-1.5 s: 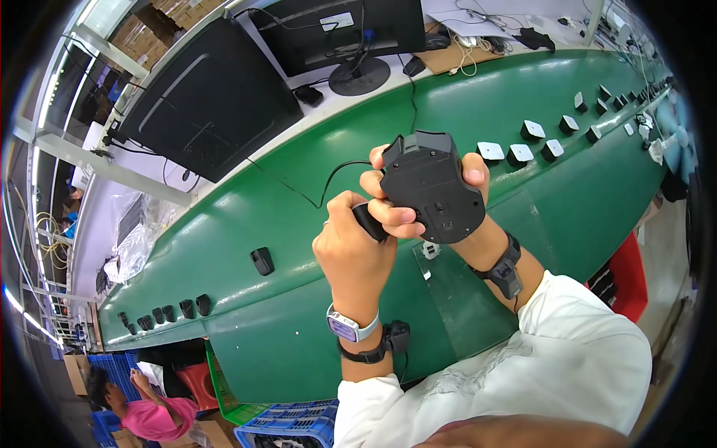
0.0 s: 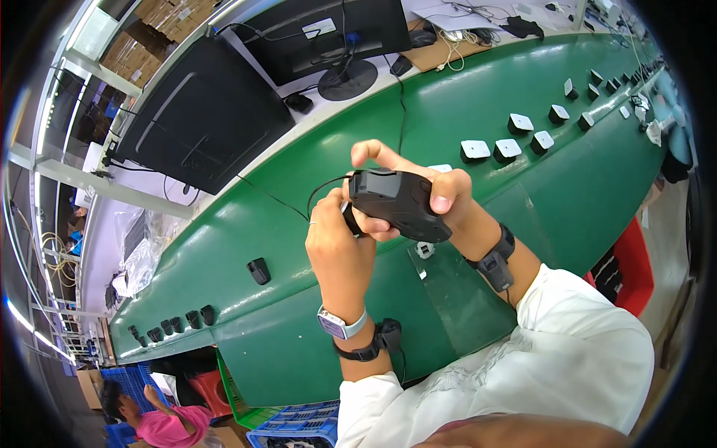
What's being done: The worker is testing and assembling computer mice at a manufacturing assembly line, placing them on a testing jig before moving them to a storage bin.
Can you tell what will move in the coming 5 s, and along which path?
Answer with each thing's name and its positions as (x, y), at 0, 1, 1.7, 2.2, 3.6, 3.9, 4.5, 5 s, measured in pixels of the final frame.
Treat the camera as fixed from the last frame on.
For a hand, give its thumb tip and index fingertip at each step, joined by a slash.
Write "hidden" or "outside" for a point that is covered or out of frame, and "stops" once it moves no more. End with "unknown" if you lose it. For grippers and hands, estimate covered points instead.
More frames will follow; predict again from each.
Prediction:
black computer mouse: (398, 204) (392, 163) (396, 176) (382, 180) (397, 192) (392, 200) (392, 223) (391, 230)
black charging dock with white base: (352, 220) (365, 193) (347, 203) (333, 211) (332, 212) (316, 222) (314, 229) (312, 234)
left hand: (364, 219)/(347, 197) (381, 211)/(335, 180) (363, 208)/(346, 176) (300, 207)/(325, 189) (360, 217)/(333, 199) (343, 221)/(317, 207) (324, 214)/(302, 194) (336, 213)/(307, 205)
right hand: (445, 215)/(360, 168) (397, 185)/(381, 118) (360, 218)/(394, 132) (378, 206)/(364, 127) (416, 205)/(344, 181) (382, 223)/(323, 192) (375, 253)/(317, 197) (373, 249)/(322, 202)

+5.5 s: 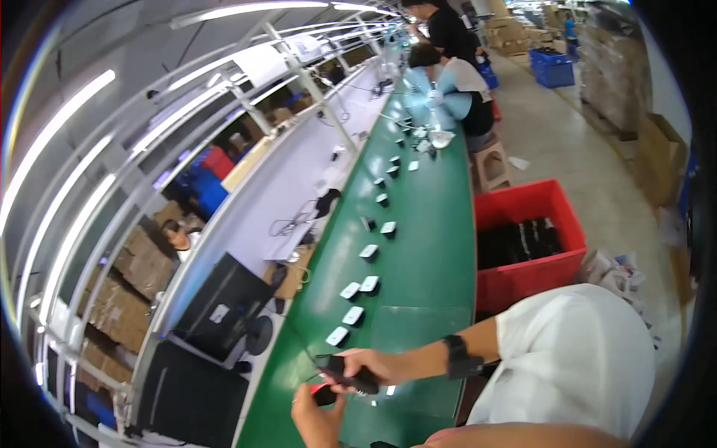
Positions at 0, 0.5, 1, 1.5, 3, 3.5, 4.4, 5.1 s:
black computer mouse: (345, 373) (420, 385) (420, 414) (399, 406) (423, 387) stops
black charging dock with white base: (323, 394) (387, 409) (418, 421) (450, 432) hidden hidden hidden hidden
black charging dock with white base: (338, 337) (338, 337) (338, 337) (338, 337) (338, 337) (338, 337) (321, 428) (362, 407)
thin black charging cable: outside outside outside outside outside outside (379, 428) (328, 367)
left hand: (347, 390)/(329, 389) (410, 407)/(391, 406) (420, 444)/(413, 445) (443, 430)/(439, 424) (503, 345)/(499, 342) (456, 392)/(454, 389) (324, 417)/(322, 416) (378, 397)/(361, 399)
right hand: (351, 369)/(337, 375) (417, 380)/(395, 403) (407, 421)/(406, 429) (414, 411)/(396, 396) (541, 211)/(539, 209) (418, 336)/(407, 339) (390, 410)/(383, 411) (358, 391)/(355, 390)

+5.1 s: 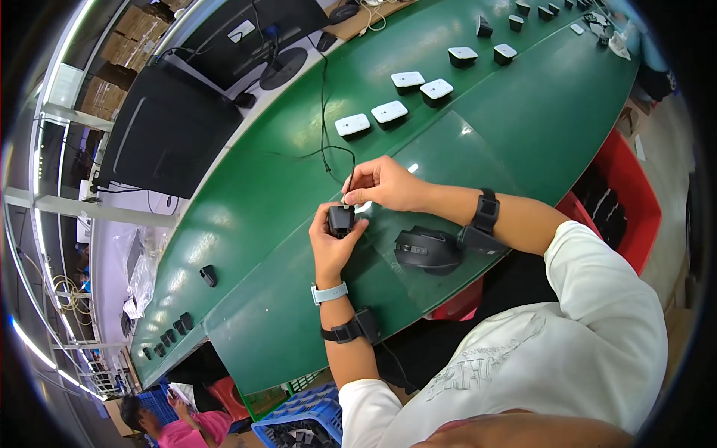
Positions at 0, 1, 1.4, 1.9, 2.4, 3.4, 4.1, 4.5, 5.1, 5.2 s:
black computer mouse: (428, 250) (428, 250) (428, 250) (359, 184) (340, 180) (378, 237) (390, 240) stops
black charging dock with white base: (341, 220) (321, 222) (301, 211) (338, 209) (336, 205) (310, 209) (351, 214) (353, 218) (362, 212) (360, 211)
thin black charging cable: (329, 147) (344, 161) stops
left hand: (365, 221)/(345, 209) (345, 215)/(326, 206) (289, 217)/(290, 197) (349, 219)/(325, 193) (354, 212)/(327, 188) (290, 212)/(307, 193) (331, 213)/(340, 198) (336, 218)/(338, 197) stops
right hand: (348, 200)/(345, 195) (363, 233)/(353, 201) (428, 252)/(370, 228) (369, 193)/(339, 158) (353, 197)/(340, 164) (395, 238)/(360, 223) (363, 227)/(349, 204) stops

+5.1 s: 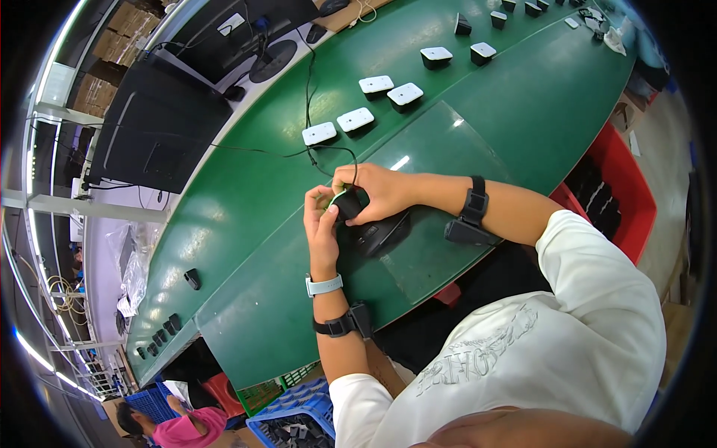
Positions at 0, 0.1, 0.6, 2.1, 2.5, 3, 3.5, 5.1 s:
black computer mouse: (381, 233) (381, 233) (381, 233) (381, 233) (381, 233) (381, 233) (381, 233) (326, 171)
black charging dock with white base: (350, 203) (347, 202) (340, 194) (261, 211) (254, 215) stops
black charging dock with white base: (320, 136) (320, 136) (320, 136) (297, 162) (283, 183) (309, 212) (322, 201) (313, 199)
thin black charging cable: (328, 147) (328, 147) (328, 147) (260, 169) (241, 184) (298, 133) (305, 145) (312, 160)
left hand: (330, 208)/(327, 188) (328, 208)/(325, 187) (343, 206)/(316, 189) (277, 212)/(270, 213) (298, 192)/(285, 183) (326, 197)/(302, 193) (334, 200)/(307, 193) (316, 201)/(296, 185)
right hand: (352, 224)/(340, 196) (351, 222)/(339, 193) (345, 212)/(336, 185) (313, 159)/(316, 147) (310, 176)/(303, 150) (323, 156)/(319, 167) (327, 184)/(326, 177) (336, 189)/(320, 146)

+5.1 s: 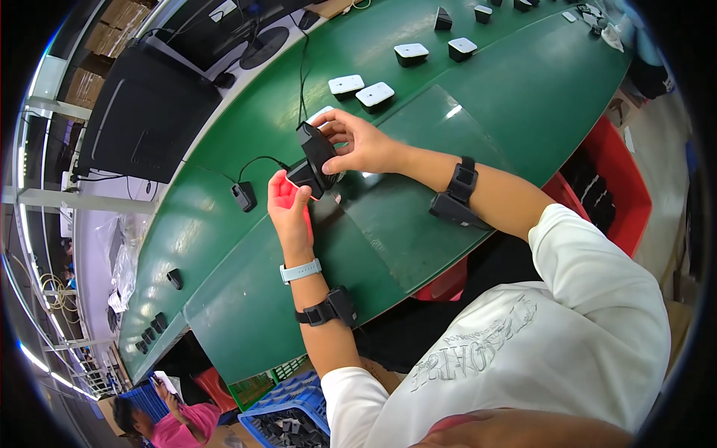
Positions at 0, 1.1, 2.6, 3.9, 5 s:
black computer mouse: (318, 152) (310, 177) (363, 212) stops
black charging dock with white base: (305, 179) hidden (337, 186) (323, 170) (261, 195)
thin black charging cable: (258, 158) (258, 158) (258, 158) (258, 158) (281, 131)
left hand: (307, 185)/(287, 168) (316, 194)/(299, 167) (289, 187)/(297, 190) (325, 185)/(301, 168) (261, 191)/(251, 207)
right hand: (329, 172)/(312, 128) (316, 210)/(307, 152) (323, 214)/(304, 180) (317, 184)/(312, 160) (326, 158)/(328, 151)

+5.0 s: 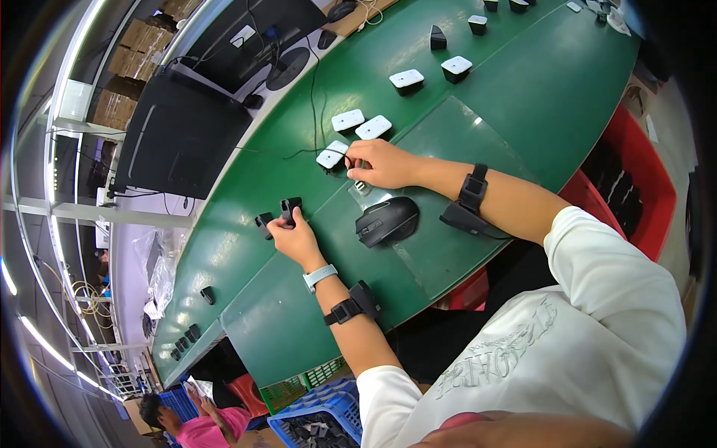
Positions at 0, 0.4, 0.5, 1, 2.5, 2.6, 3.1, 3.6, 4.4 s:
black computer mouse: (387, 222) (387, 222) (387, 222) (387, 222) (387, 222) (387, 222) (387, 222) (372, 221) (341, 175)
black charging dock with white base: (333, 157) (328, 162) (327, 162) (323, 184) (330, 203) (334, 200) (335, 201) (301, 207) (334, 196)
thin black charging cable: (308, 150) (287, 161) (287, 164) (302, 170) (322, 154) (320, 156) (314, 156) (263, 173) (263, 173)
left hand: (294, 206)/(285, 222) (299, 204)/(293, 204) (304, 201)/(299, 201) (344, 192)/(324, 174) (347, 203)/(323, 186) (350, 202)/(327, 185) (350, 196)/(326, 184) (295, 203)/(293, 193) (347, 201)/(327, 183)
right hand: (351, 174)/(353, 168) (345, 176)/(342, 169) (349, 174)/(346, 166) (347, 175)/(346, 169) (338, 187)/(341, 190) (338, 187)/(341, 190) (341, 191)/(344, 189) (390, 231)/(354, 208) (350, 196)/(335, 153)

